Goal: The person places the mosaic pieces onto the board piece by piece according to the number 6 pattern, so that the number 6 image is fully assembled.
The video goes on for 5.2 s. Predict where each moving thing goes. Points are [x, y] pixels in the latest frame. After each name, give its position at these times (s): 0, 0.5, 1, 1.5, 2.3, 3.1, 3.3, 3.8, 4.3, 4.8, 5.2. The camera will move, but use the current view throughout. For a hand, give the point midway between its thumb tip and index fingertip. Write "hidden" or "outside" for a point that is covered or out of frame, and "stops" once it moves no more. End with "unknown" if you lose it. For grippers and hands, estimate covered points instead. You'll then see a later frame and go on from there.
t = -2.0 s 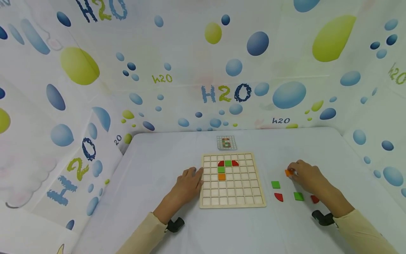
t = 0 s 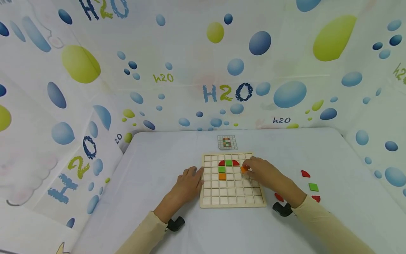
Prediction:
orange square tile: [244, 169] [235, 174] [231, 175] stops
right hand: [239, 172] [230, 176] [227, 177] [227, 178] [225, 177] [267, 164] [279, 164] [299, 169] [299, 175] stops

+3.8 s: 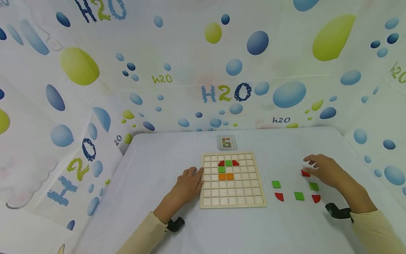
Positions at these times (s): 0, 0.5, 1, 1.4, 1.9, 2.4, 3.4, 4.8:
red quarter-circle tile: [305, 174] [305, 173] [305, 173] [305, 172] [301, 170] [284, 168] [252, 171] [239, 173]
right hand: [299, 168] [299, 174] [299, 174] [299, 174] [294, 173] [277, 171] [246, 173] [232, 176]

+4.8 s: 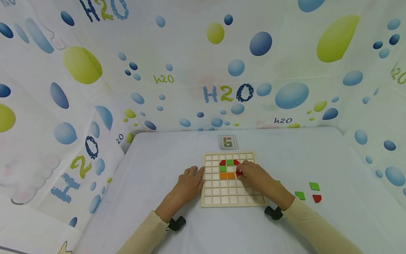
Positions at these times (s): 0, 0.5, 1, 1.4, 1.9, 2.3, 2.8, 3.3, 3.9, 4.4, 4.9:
right hand: [232, 177] [232, 177] [231, 177] [228, 177] [229, 175] [243, 169] [280, 165] [303, 176] [309, 187] stops

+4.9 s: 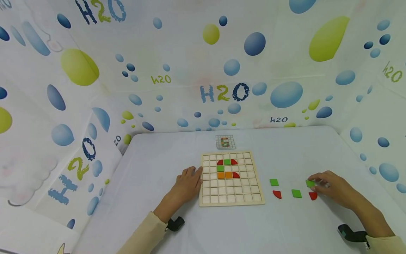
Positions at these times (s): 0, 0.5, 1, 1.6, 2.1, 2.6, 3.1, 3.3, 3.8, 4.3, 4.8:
green square tile: [310, 183] [310, 183] [302, 180] [271, 176] [249, 178] [241, 182] [239, 181] stops
right hand: [306, 185] [305, 184] [296, 181] [265, 177] [244, 180] [235, 184] [234, 184] [233, 183] [231, 183] [231, 184] [235, 182]

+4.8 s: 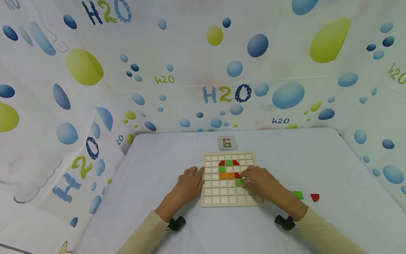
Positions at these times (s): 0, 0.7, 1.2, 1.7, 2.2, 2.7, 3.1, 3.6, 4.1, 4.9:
red quarter-circle tile: [315, 198] [315, 198] [315, 198] [315, 196] [315, 196] [315, 195] [315, 195] [316, 195] [305, 191] [273, 184]
right hand: [236, 182] [279, 172] [306, 185] [308, 196] [310, 197] [312, 196] [312, 197] [312, 196] [302, 192] [269, 186]

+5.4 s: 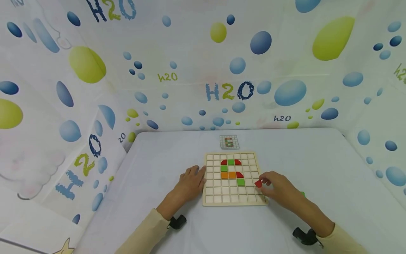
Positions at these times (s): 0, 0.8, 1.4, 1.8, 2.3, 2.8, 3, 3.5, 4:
red quarter-circle tile: [259, 183] [244, 190] stops
right hand: [254, 185] [239, 193] [237, 192] [237, 192] [236, 192] [236, 192] [239, 191] [266, 181] [291, 189]

